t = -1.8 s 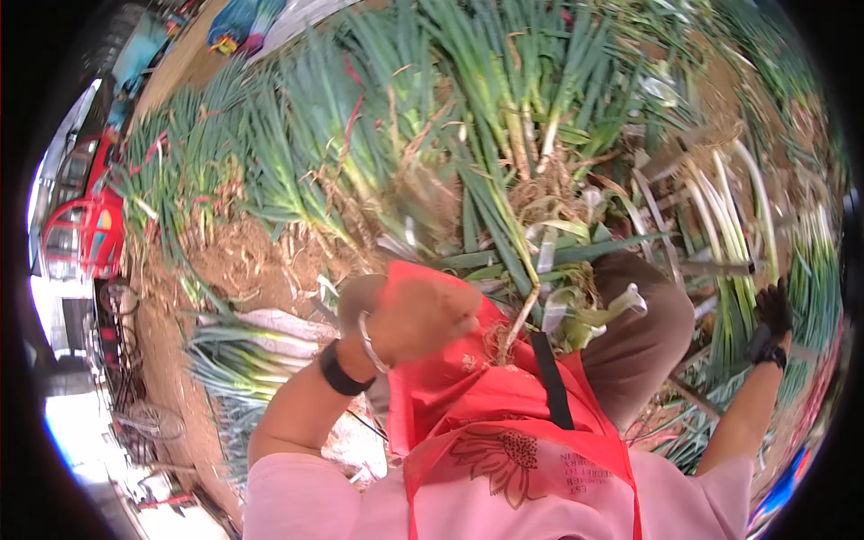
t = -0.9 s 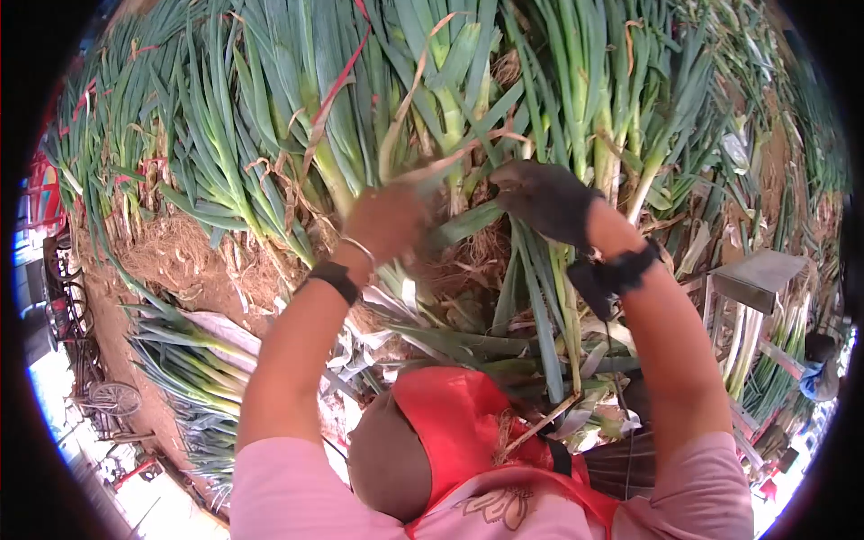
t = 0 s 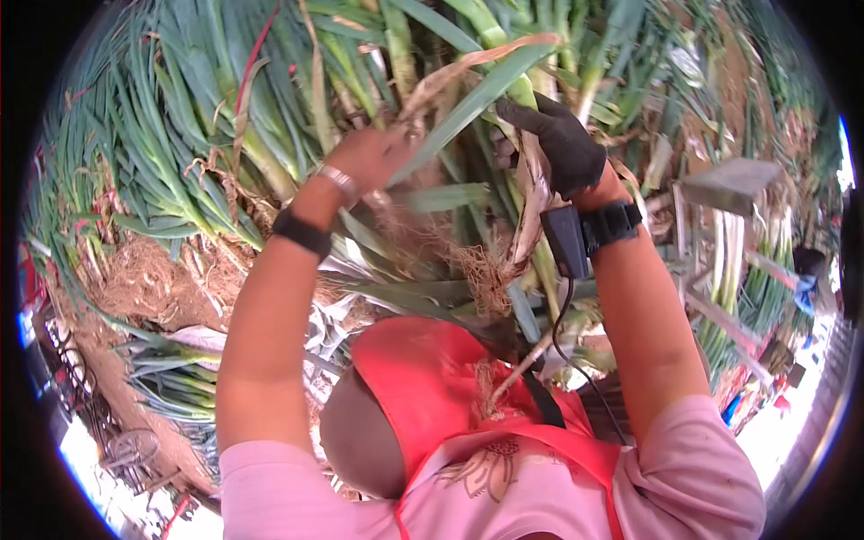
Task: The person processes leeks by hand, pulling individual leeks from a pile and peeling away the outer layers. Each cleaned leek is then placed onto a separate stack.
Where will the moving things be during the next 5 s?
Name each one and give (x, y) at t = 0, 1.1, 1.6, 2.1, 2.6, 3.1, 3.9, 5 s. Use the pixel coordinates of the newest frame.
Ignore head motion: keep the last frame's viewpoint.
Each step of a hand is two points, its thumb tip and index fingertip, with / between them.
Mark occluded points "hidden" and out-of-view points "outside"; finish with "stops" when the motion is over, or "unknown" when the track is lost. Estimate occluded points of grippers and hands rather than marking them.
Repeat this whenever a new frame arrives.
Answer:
thick unpeeled leek with dry skin and bushy roots: (520, 94) (540, 69) stops
long leek with trailing roots: hidden (399, 45) (439, 119) hidden hidden outside hidden hidden
left hand: (410, 158)/(406, 148) (421, 114)/(402, 112) (409, 219)/(406, 191) unknown
right hand: (503, 109)/(493, 117) (576, 59)/(577, 47) (447, 183)/(458, 137) unknown

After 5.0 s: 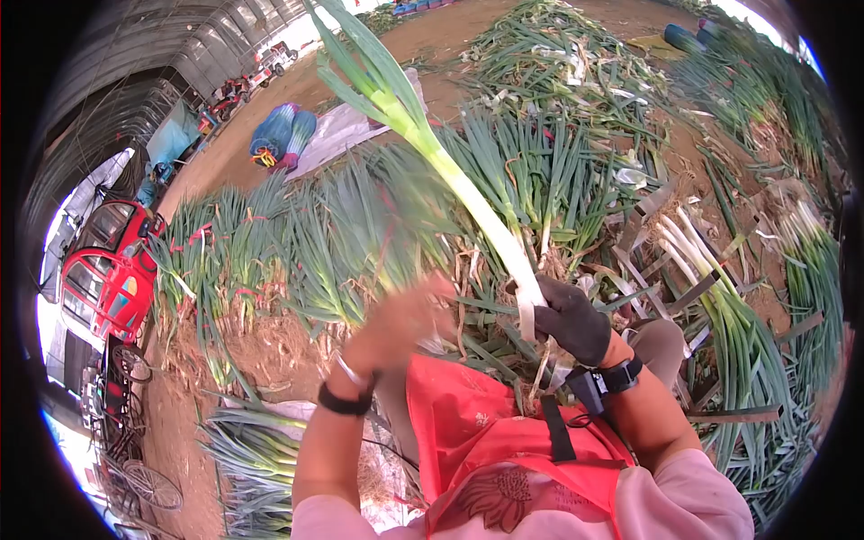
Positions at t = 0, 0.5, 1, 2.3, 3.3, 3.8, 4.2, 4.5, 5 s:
long leek with trailing roots: (439, 158) (427, 228) (408, 240) (283, 244) (346, 217) (197, 414) outside (290, 421) (278, 415)
left hand: (443, 326)/(449, 299) (410, 201)/(408, 191) (385, 223)/(380, 191) (211, 224)/(229, 197) (300, 204)/(296, 200) (149, 422)/(149, 418) (198, 533)/(195, 529) (270, 413)/(270, 410) (429, 267)/(433, 259)
right hand: (526, 313)/(513, 294) (482, 271)/(486, 256) (477, 270)/(478, 264) (536, 368)/(528, 340) (524, 388)/(519, 385) (518, 415)/(510, 403) (528, 335)/(511, 333) (507, 326)/(493, 301) (447, 258)/(445, 253)

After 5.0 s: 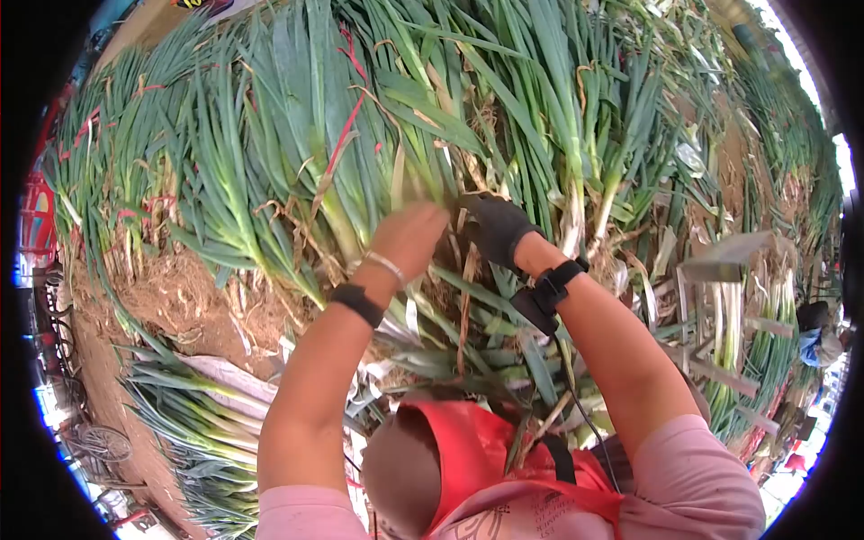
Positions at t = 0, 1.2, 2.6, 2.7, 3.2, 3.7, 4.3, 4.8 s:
large leek with curved stalk: hidden (397, 159) (536, 255) (558, 290) (633, 482) (708, 484) outside outside
left hand: (432, 235)/(443, 218) (383, 220)/(391, 208) (524, 210)/(554, 229) (539, 252)/(579, 260) (644, 510)/(649, 455) outside unknown
right hand: (471, 225)/(464, 208) (416, 211)/(418, 207) (562, 376)/(567, 356) (570, 405)/(568, 388) (591, 510)/(632, 466) (646, 511)/(681, 508) outside outside/(688, 530)

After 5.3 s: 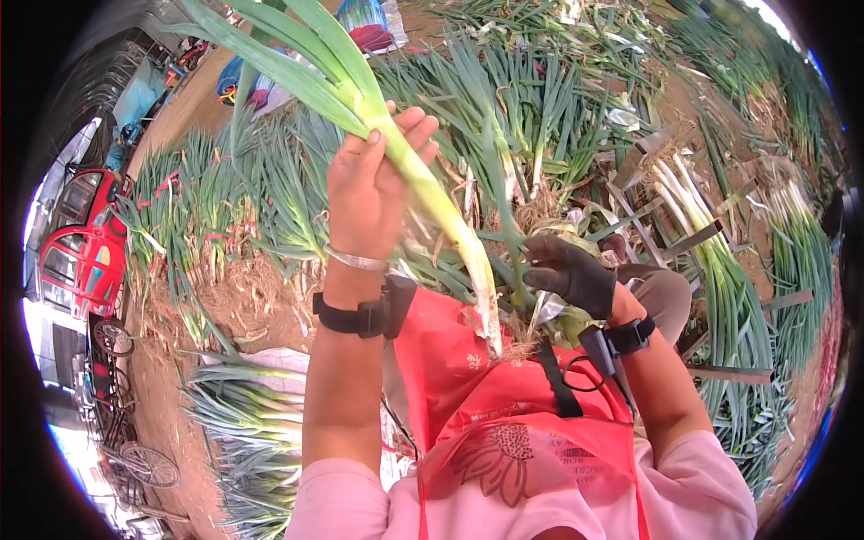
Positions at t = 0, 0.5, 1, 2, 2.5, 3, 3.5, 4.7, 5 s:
large leek with curved stalk: (402, 155) (445, 136) (494, 130) (481, 122) (511, 114) (447, 170) (438, 204) (421, 234) (419, 233)
left hand: (377, 130)/(396, 104) (471, 171)/(471, 173) (483, 170)/(493, 164) (508, 160)/(502, 178) (492, 240)/(492, 240) (397, 106)/(383, 83) (392, 164)/(389, 121) (261, 207)/(411, 82) (402, 151)/(403, 117)
right hand: (529, 284)/(533, 251) (516, 256)/(519, 225) (532, 272)/(521, 252) (545, 250)/(545, 219) (555, 266)/(530, 246) (541, 244)/(554, 196) (502, 227)/(509, 217) (467, 267)/(465, 260) (478, 283)/(477, 274)

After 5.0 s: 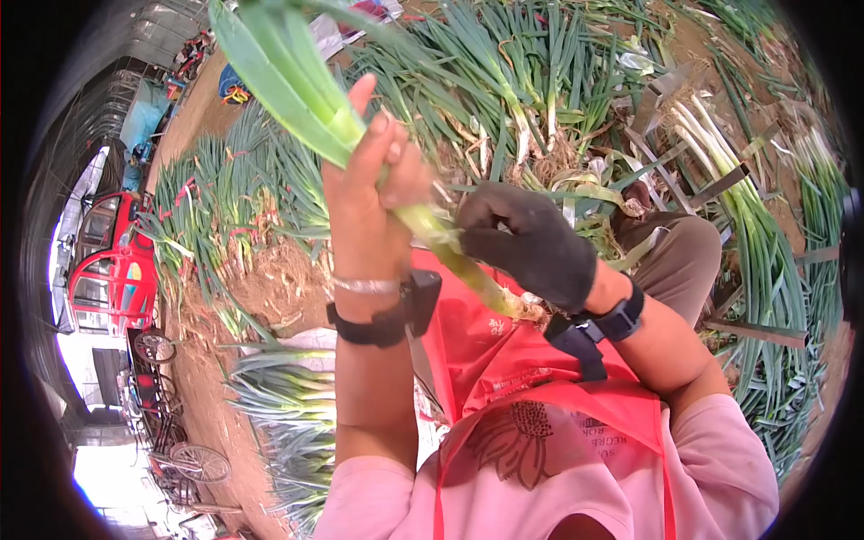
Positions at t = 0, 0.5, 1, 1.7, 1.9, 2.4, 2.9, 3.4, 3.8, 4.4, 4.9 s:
large leek with curved stalk: (398, 200) (357, 157) (346, 146) (337, 174) (330, 179) (296, 181) (264, 199) (251, 216) (252, 201) (269, 225) (256, 182)
left hand: (364, 119)/(367, 85) (309, 72)/(337, 58) (251, 95)/(302, 78) (259, 126)/(292, 120) (257, 126)/(283, 124) (200, 147)/(223, 139) (180, 174)/(201, 169) (181, 210)/(197, 202) (178, 182)/(190, 177) (214, 221)/(218, 216) (194, 187)/(199, 182)
right hand: (472, 245)/(470, 236) (570, 259)/(566, 260) (450, 201)/(446, 161) (400, 234)/(412, 219) (414, 258)/(425, 244) (536, 272)/(542, 261) (503, 289)/(503, 264) (620, 333)/(621, 319) (466, 290)/(457, 260) (621, 320)/(620, 308) (451, 265)/(427, 204)

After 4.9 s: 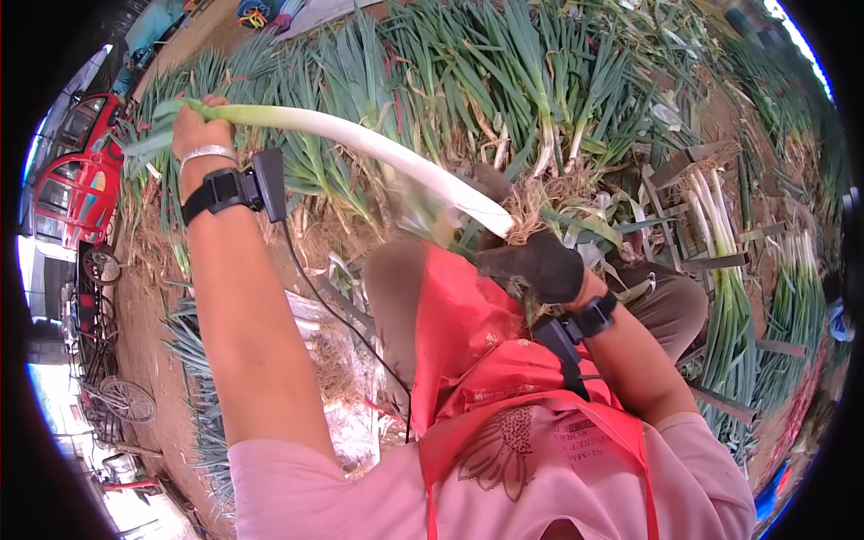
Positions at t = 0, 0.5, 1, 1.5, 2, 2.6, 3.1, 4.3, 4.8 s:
large leek with curved stalk: (270, 116) (235, 135) (417, 70) (607, 125) (577, 172) (584, 177) (571, 178) (267, 442) hidden
left hand: (187, 103)/(194, 98) (157, 116)/(155, 120) unknown
right hand: (489, 283)/(481, 208) (630, 300)/(629, 274) outside (657, 104)/(646, 63) (655, 129)/(628, 101) (666, 143)/(645, 120) (637, 134)/(621, 131) (543, 87)/(544, 85) (523, 159)/(522, 163)

